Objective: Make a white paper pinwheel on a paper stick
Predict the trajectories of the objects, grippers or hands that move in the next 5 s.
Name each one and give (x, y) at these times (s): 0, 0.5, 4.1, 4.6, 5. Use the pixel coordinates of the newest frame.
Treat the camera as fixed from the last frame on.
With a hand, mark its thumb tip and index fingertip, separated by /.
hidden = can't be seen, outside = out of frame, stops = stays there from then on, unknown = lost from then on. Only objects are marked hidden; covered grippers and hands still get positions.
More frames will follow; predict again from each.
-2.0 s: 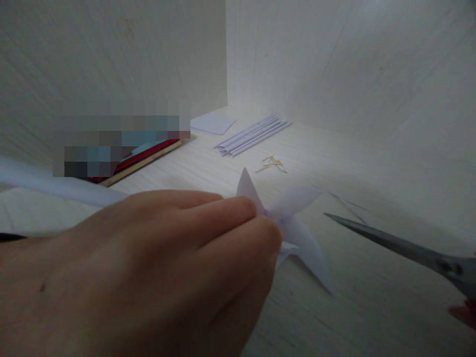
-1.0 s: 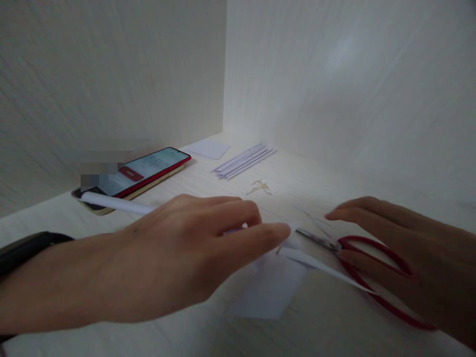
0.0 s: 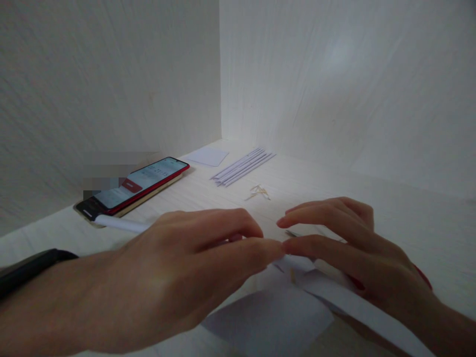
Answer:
white paper pinwheel on a paper stick: (293, 280) (288, 278) (313, 262) (311, 265) (304, 252)
left hand: (254, 260)/(272, 264) (238, 254)/(272, 263) (270, 250)/(288, 267) (277, 253)/(285, 272) (250, 244)/(282, 251)
right hand: (305, 251)/(285, 252) (290, 292)/(282, 251) unknown

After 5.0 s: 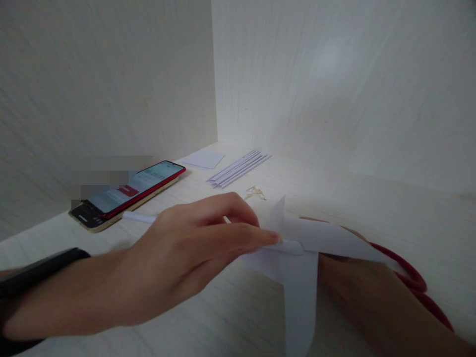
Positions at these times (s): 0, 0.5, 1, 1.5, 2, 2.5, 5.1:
white paper pinwheel on a paper stick: (294, 248) (268, 164) hidden hidden (344, 80) (314, 111) (416, 91)
left hand: (243, 242)/(274, 248) (241, 170)/(250, 160) unknown

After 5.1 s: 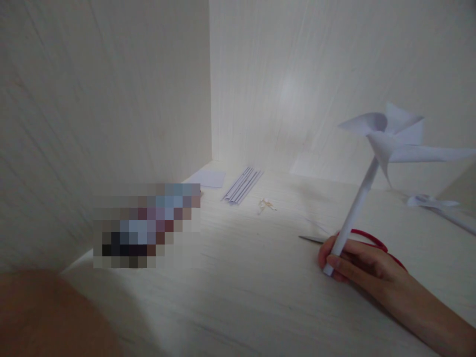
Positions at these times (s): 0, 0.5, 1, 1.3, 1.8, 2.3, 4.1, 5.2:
white paper pinwheel on a paper stick: (383, 149) (377, 149) (362, 148) (360, 150) (357, 150) (356, 149) (345, 162) (384, 157)
right hand: (320, 258)/(322, 267) (323, 264)/(323, 273) (323, 259)/(324, 272) (324, 260)/(322, 273) (323, 258)/(320, 271) (324, 264)/(325, 276) (330, 258)/(328, 271) (342, 283)/(326, 276)

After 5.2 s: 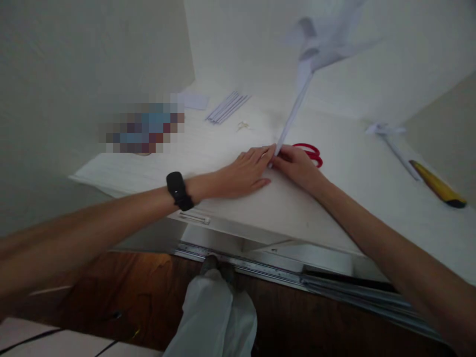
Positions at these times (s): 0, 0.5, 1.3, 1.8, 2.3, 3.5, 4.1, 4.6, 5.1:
white paper pinwheel on a paper stick: (311, 61) (328, 47) (352, 54) (366, 33) outside outside outside outside (401, 84)
left hand: (267, 180)/(275, 153) (271, 187)/(279, 166) (273, 182)/(279, 162) (276, 173)/(279, 156) (288, 119)/(286, 115) (277, 61)/(279, 66) (280, 42)/(272, 72) (281, 115)/(278, 119) (276, 134)/(274, 139)
right hand: (265, 157)/(259, 156) (263, 160)/(261, 153) (265, 158)/(264, 150) (265, 157)/(263, 149) (267, 135)/(264, 132) (266, 126)/(271, 135) (258, 133)/(262, 141) (350, 124)/(351, 124) (380, 152)/(386, 152)

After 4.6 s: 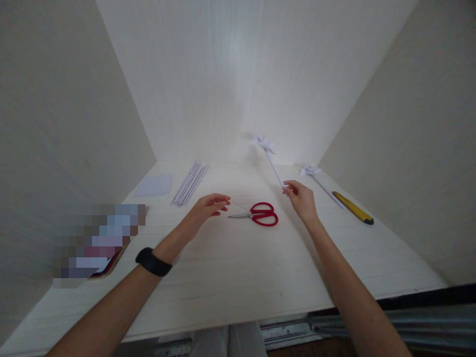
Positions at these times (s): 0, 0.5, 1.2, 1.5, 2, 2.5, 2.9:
white paper pinwheel on a paper stick: (266, 149) (293, 168) (303, 172) stops
yellow utility knife: (354, 208) (354, 208) (354, 208) (354, 208) (354, 208) (376, 223) (407, 245)
left hand: (229, 202)/(230, 200) (232, 209)/(233, 210) (232, 215)/(232, 213) (233, 215)/(232, 214) (234, 216)/(233, 214) (232, 214)/(232, 214) (223, 203)/(221, 205)
right hand: (281, 187)/(283, 184) (312, 194)/(316, 192) (313, 194)/(317, 193) (315, 193)/(320, 191) (355, 205)/(364, 204) unknown

